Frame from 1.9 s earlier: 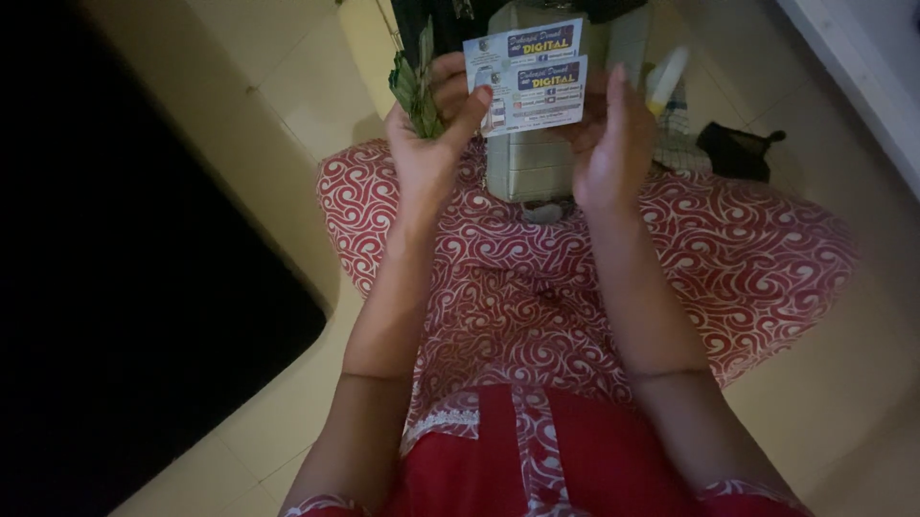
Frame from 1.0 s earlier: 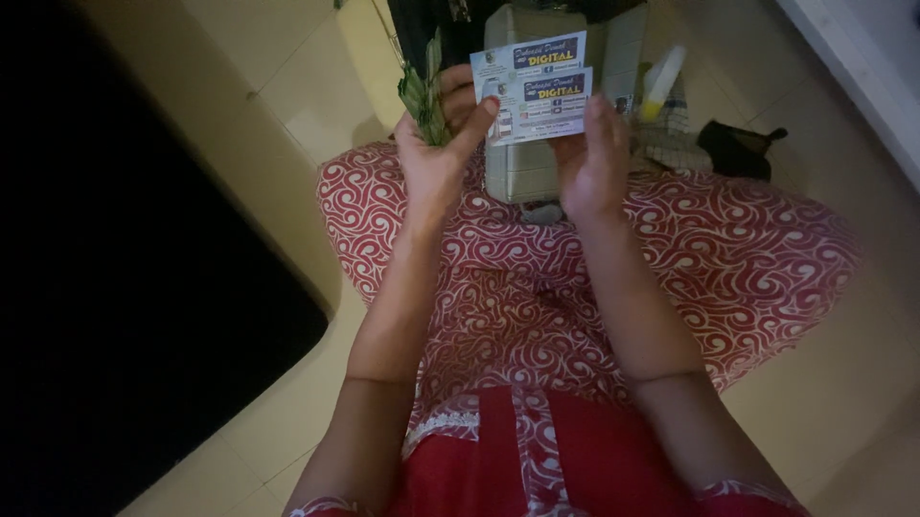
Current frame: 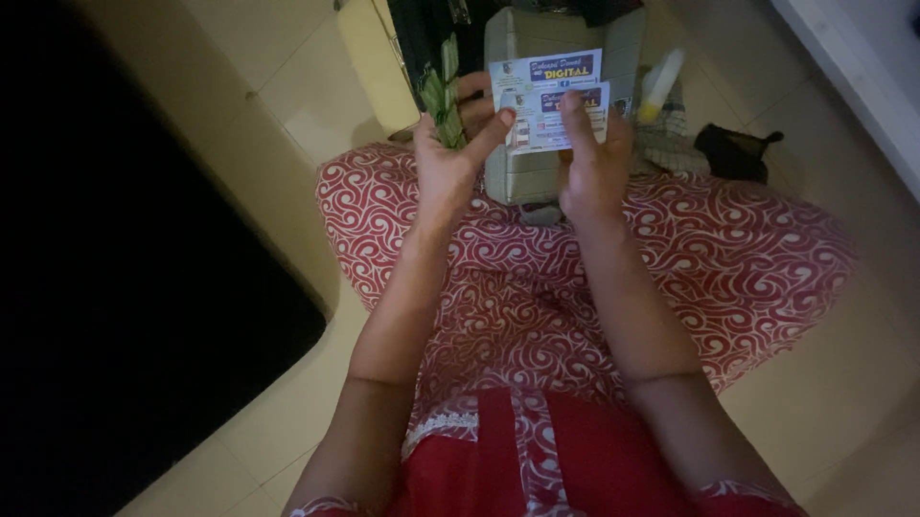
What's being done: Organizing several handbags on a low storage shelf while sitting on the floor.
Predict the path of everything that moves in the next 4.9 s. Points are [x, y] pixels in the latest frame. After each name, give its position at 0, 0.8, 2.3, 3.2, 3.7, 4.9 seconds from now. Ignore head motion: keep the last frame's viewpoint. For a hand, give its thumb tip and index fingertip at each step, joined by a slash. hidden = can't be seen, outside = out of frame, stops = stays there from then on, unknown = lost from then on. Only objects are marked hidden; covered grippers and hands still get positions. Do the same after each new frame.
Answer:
light blue printed cards: [551, 102] [557, 99] [474, 75] [344, 123] stops
strips of small green packets: [443, 101] [445, 96] [380, 107] [344, 126] [476, 84] [550, 70]
left hand: [508, 117]/[495, 79] [506, 109]/[498, 78] [444, 108]/[425, 86] [340, 133]/[354, 119] [447, 88]/[464, 77] [540, 86]/[520, 58]
right hand: [574, 102]/[555, 102] [578, 98]/[569, 97] [502, 62]/[499, 48] [373, 112]/[367, 70] [486, 107]/[491, 64] [548, 113]/[574, 66]

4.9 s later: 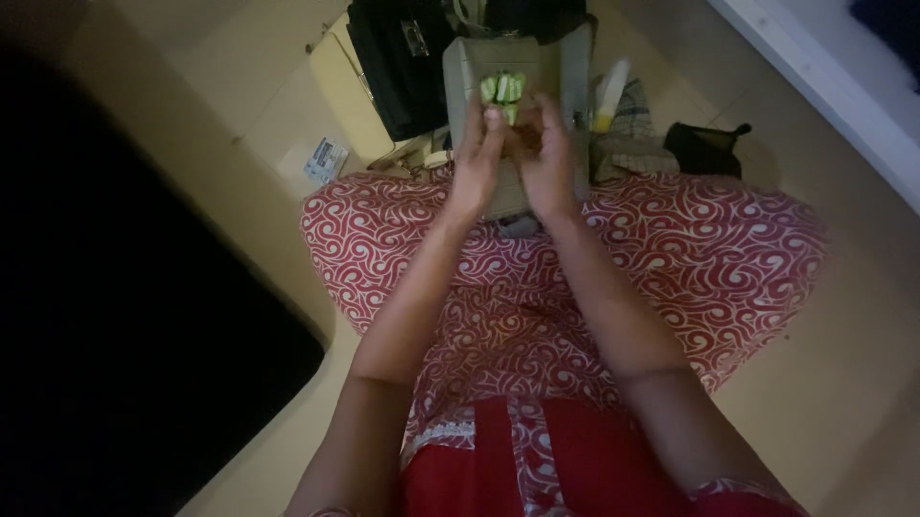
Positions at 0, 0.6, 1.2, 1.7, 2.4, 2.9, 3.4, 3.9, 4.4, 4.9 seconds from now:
strips of small green packets: [502, 98] [528, 134] [493, 135] [523, 105] [529, 80] [497, 113] [511, 95] [475, 118] [490, 114] [476, 127]
grey-green handbag with H clasp: [510, 129] [489, 129] [468, 143] [474, 142] [476, 138] [477, 142] [480, 133] [460, 143] stops
left hand: [493, 113]/[475, 88] [478, 116]/[443, 95] [448, 152]/[421, 93] [464, 159]/[437, 100] [476, 141]/[467, 139] [465, 149]/[448, 128] [465, 143]/[460, 147] [454, 149]/[435, 135] [445, 163]/[431, 156] [438, 178]/[434, 109]
right hand: [505, 136]/[524, 92] [534, 147]/[525, 138] [503, 152]/[494, 140] [523, 130]/[524, 109] [484, 138]/[505, 94] [501, 151]/[491, 135] [505, 125]/[521, 109] [476, 171]/[471, 160] [484, 164]/[479, 137] [459, 184]/[470, 152]

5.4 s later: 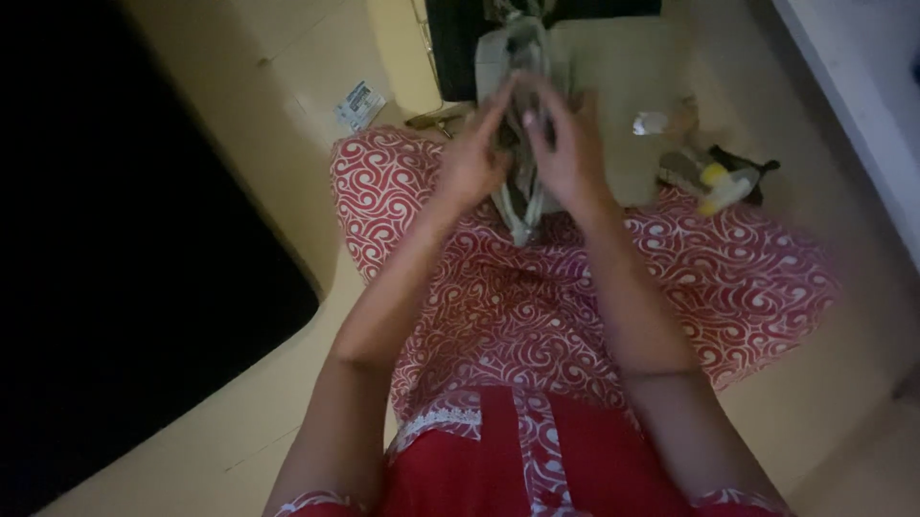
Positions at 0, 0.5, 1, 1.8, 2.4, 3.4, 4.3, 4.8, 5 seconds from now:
strips of small green packets: [460, 97] [384, 87] [379, 112] stops
grey-green handbag with H clasp: [520, 122] [581, 126] [541, 138] [541, 134] [556, 131] [560, 141] [566, 133] [563, 126] [554, 115]
left hand: [502, 158]/[505, 86] [528, 165]/[519, 138] [524, 168]/[506, 109] [526, 147]/[500, 118] [574, 225]/[572, 227] [552, 247]/[554, 226] [541, 242]/[530, 230] [521, 107]/[514, 95] [512, 136]/[512, 114]
right hand: [524, 119]/[526, 72] [404, 95]/[397, 78] [740, 85]/[768, 62] [532, 252]/[542, 234] [573, 210]/[570, 200] [579, 229]/[582, 217] [638, 77]/[636, 66] [651, 83]/[653, 72] [634, 73]/[637, 58]

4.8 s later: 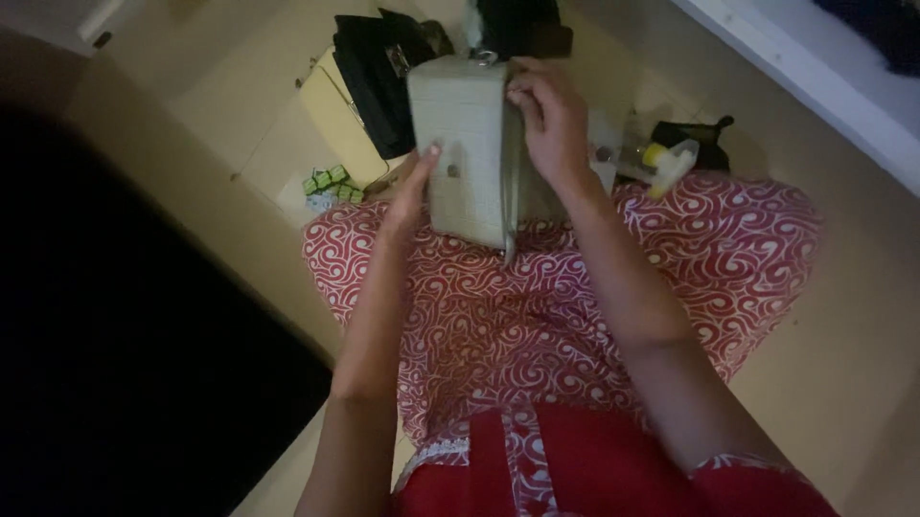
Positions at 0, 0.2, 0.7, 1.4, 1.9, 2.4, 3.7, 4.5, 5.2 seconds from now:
grey-green handbag with H clasp: [474, 152] [457, 147] [438, 139] [440, 193] [424, 193] [349, 155] [417, 206] [449, 143] [434, 158]
left hand: [435, 149]/[433, 140] [439, 175]/[439, 156] [404, 150]/[420, 133] [382, 188]/[415, 160] [381, 197]/[397, 184] [287, 187]/[302, 142] [375, 197]/[405, 170] [409, 166]/[438, 145] [498, 211]/[482, 198]
right hand: [523, 91]/[519, 82] [484, 95]/[480, 83] [599, 95]/[609, 85] [682, 13]/[653, 2] outside [556, 201]/[548, 152] [347, 97]/[345, 79] [445, 160]/[447, 89] [460, 159]/[442, 120]

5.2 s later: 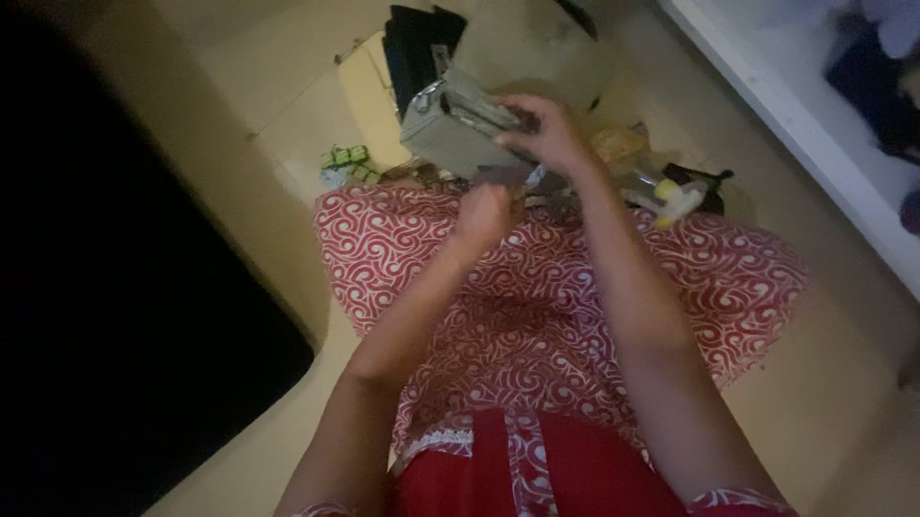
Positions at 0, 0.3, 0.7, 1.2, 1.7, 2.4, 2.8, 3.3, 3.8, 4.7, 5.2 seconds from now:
grey-green handbag with H clasp: [474, 132] [501, 135] [496, 124] [507, 125] [514, 132] [495, 136] [491, 146] [517, 127] [513, 126] [491, 107] [510, 112]
left hand: [522, 199]/[507, 183] [507, 113]/[513, 79] [464, 68]/[476, 53] [481, 116]/[510, 88] [493, 129]/[489, 113] [468, 118]/[417, 52] [467, 135]/[444, 81] [488, 128]/[482, 115] [509, 117]/[517, 79] unknown
right hand: [502, 137]/[494, 95] [558, 65]/[514, 80] [514, 184]/[523, 93] [520, 147]/[520, 118] [631, 74]/[612, 75] [510, 199]/[547, 131] [509, 217]/[527, 124] [586, 114]/[601, 122] [588, 97]/[601, 108] [509, 152]/[523, 102] [605, 86]/[605, 76]

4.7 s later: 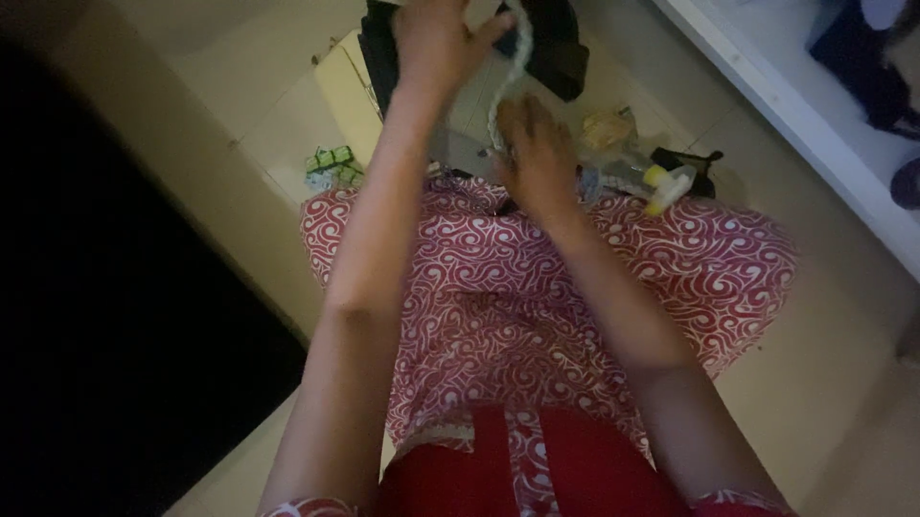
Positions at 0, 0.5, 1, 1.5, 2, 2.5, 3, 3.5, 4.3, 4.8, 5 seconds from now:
grey-green handbag with H clasp: [474, 115] [495, 120] [488, 118] [456, 96] [446, 106] [470, 128] [460, 126] [490, 141] [441, 92] [357, 94] [414, 111]
right hand: [495, 158]/[506, 109] [586, 88]/[585, 77] [539, 164]/[561, 75] [545, 94]/[569, 74] [513, 122]/[499, 90] [514, 118]/[500, 91] [513, 123]/[494, 96] [656, 25]/outside [513, 259]/[506, 184] [573, 247]/[566, 200] [581, 283]/[567, 249]

